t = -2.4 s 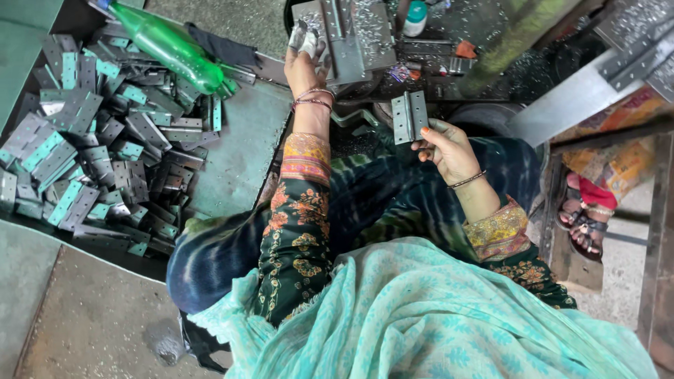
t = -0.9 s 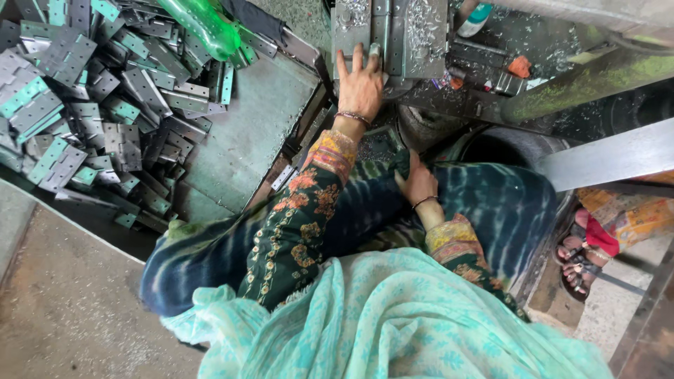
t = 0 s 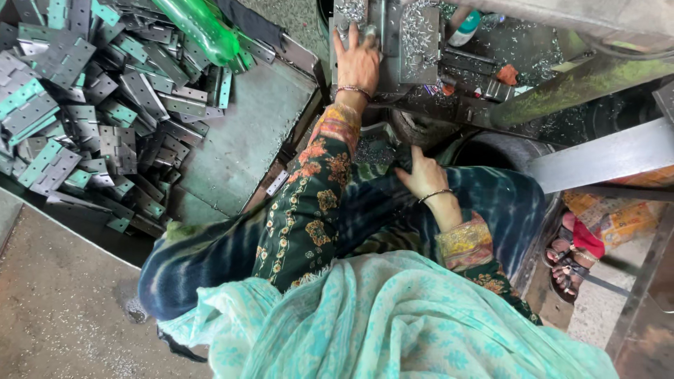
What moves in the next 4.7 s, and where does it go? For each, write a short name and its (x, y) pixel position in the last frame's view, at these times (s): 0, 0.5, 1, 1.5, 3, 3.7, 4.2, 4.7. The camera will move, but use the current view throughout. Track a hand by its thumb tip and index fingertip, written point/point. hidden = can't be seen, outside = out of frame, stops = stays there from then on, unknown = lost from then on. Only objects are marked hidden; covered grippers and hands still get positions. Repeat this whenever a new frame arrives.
steel butt hinge: (379, 29) (380, 25) (378, 19) (380, 17) (406, 69) (370, 65) (377, 50) (376, 43)
left hand: (373, 57)/(375, 47) (368, 55)/(371, 45) (371, 45)/(371, 40) (374, 37)/(373, 35) (371, 73)/(371, 59) (376, 88)/(365, 76) (369, 83)/(370, 69) (362, 78)/(369, 60)
right hand: (398, 173)/(414, 152) (394, 174)/(413, 153) (393, 175)/(412, 154) (390, 175)/(411, 153) (416, 85)/(420, 75) (386, 123)/(391, 96) (389, 175)/(407, 147) (388, 180)/(407, 156)

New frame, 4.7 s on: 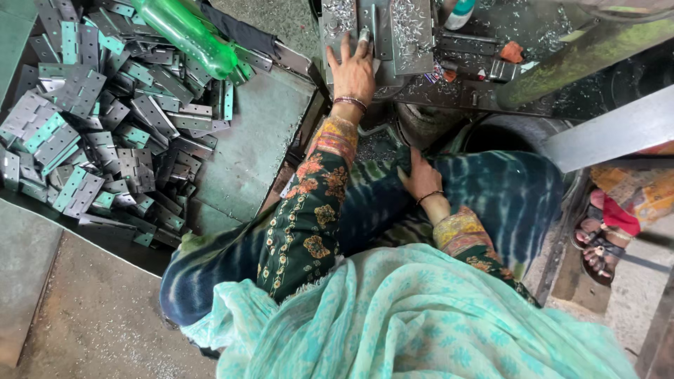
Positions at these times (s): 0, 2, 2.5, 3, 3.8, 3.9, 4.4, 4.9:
steel butt hinge: hidden hidden hidden hidden hidden hidden (224, 54) (354, 64)
bent metal lever with black grip: (399, 141) (359, 139) (349, 124) (346, 119) (348, 129) (348, 130) (360, 128) (382, 122)
right hand: (398, 168)/(415, 143) (398, 164)/(414, 135) (397, 154)/(410, 124) (395, 151)/(409, 121) (385, 158)/(400, 127) stops

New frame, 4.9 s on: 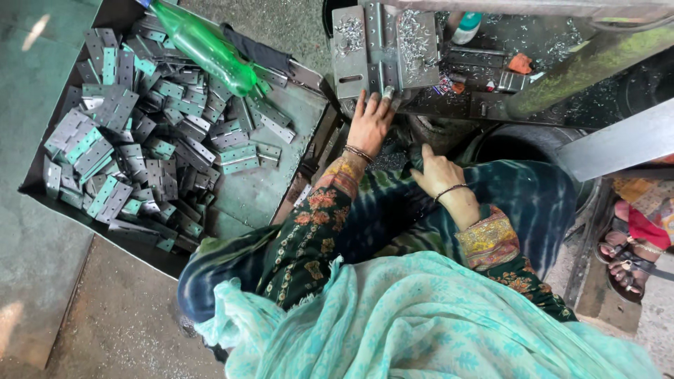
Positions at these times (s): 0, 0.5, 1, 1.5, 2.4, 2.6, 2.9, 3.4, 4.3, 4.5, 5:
steel butt hinge: (381, 82) (380, 60) (379, 52) (381, 59) (379, 51) (379, 48) (380, 42) (382, 32) (378, 79) (375, 78) (411, 81)
bent metal lever with black grip: (411, 132) (411, 133) (408, 134) (409, 153) (407, 146) (406, 141) (409, 147) (407, 143) stops
left hand: (386, 118)/(395, 96) (389, 107)/(385, 96) (386, 93)/(389, 80) (385, 87)/(388, 73) (370, 79)/(373, 66) (369, 74)/(371, 60) (375, 70)/(374, 61) (378, 59)/(373, 54) (373, 110)/(372, 99) (371, 107)/(371, 97) (381, 95)/(379, 80)
right hand: (412, 171)/(427, 143) (413, 169)/(428, 140) (410, 168)/(429, 152) (410, 176)/(427, 159) (410, 176)/(428, 158) (410, 176)/(427, 161) (406, 179)/(423, 162) (409, 174)/(427, 157) (409, 166)/(427, 149) (406, 165)/(424, 150) (417, 93)/(424, 83)

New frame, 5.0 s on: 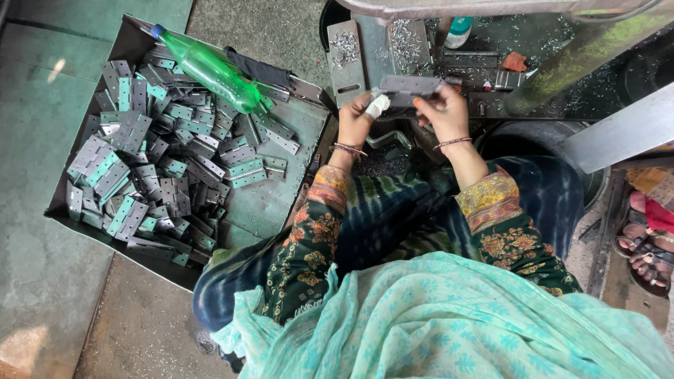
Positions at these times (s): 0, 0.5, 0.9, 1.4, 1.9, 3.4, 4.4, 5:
steel butt hinge: (409, 91) (378, 83) (374, 73) (375, 71) (376, 70) hidden hidden hidden
steel butt hinge: (246, 173) (246, 173) (246, 173) (246, 173) (246, 173) (246, 173) (231, 154) (376, 86)
bent metal lever with black grip: (405, 142) (405, 142) (402, 141) (407, 150) (407, 160) (394, 144) (389, 145) (406, 150)
left hand: (380, 105)/(378, 91) (384, 112)/(374, 95) (381, 96)/(372, 93) (376, 97)/(372, 87) (371, 97)/(371, 87) (307, 128)/(299, 109) (260, 137)/(236, 145) (380, 105)/(366, 88)
right hand: (415, 102)/(422, 91) (396, 119)/(388, 97) (410, 170)/(422, 143) (413, 184)/(427, 162) (411, 187)/(427, 168) (415, 178)/(430, 154) stops

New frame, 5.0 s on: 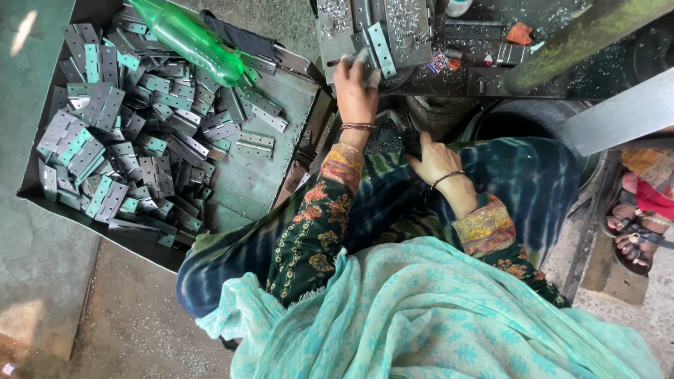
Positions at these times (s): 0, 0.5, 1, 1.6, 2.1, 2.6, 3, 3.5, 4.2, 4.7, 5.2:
steel butt hinge: (372, 53) (379, 64) (372, 47) (375, 45) (377, 47) (373, 40) (376, 27) (369, 7) (382, 71) (394, 53) (374, 50)
bent metal lever with black grip: (402, 126) (404, 126) (402, 124) (406, 132) (407, 140) (406, 131) (407, 133) (402, 123) (403, 122) (398, 117) (398, 117)
left hand: (375, 75)/(361, 56) (377, 92)/(375, 79) (369, 74)/(367, 68) (367, 73)/(371, 61) (368, 64)/(370, 46) (365, 53)/(367, 40) (369, 46)/(368, 35) (369, 48)/(365, 32) (371, 88)/(371, 75) (351, 70)/(347, 45) (383, 78)/(370, 78)
right hand: (408, 158)/(424, 135) (408, 158)/(427, 135) (408, 160)/(427, 139) (411, 166)/(428, 147) (408, 166)/(425, 150) (409, 162)/(425, 145) (410, 161)/(429, 147) (407, 156)/(424, 141) (406, 140)/(426, 128) (411, 72)/(422, 59) (400, 118)/(403, 90)

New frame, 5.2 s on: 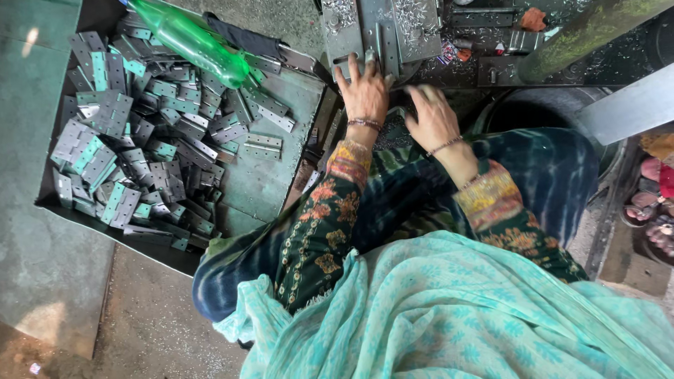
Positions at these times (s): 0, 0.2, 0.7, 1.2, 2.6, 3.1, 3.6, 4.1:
steel butt hinge: (379, 51) (378, 40) (384, 35) (383, 29) hidden hidden hidden hidden
steel butt hinge: (262, 146) (262, 146) (262, 146) (262, 146) (262, 146) (249, 147) (340, 65) (395, 52)
bent metal lever with black grip: (402, 114) (412, 125) (414, 121) (414, 123) (406, 119) (407, 121) (413, 122) (419, 124)
left hand: (389, 77)/(376, 77) (384, 65)/(377, 66) (378, 65)/(377, 54) (370, 51)/(371, 37) (273, 131)/(253, 124) (264, 139)/(238, 157) (338, 68)/(295, 51) (391, 75)/(382, 59)
right hand: (408, 118)/(410, 89) (418, 159)/(431, 126) (424, 162)/(437, 130) (425, 163)/(439, 133) (421, 159)/(437, 129) (421, 160)/(437, 130) (424, 159)/(439, 131) (429, 161)/(444, 131)

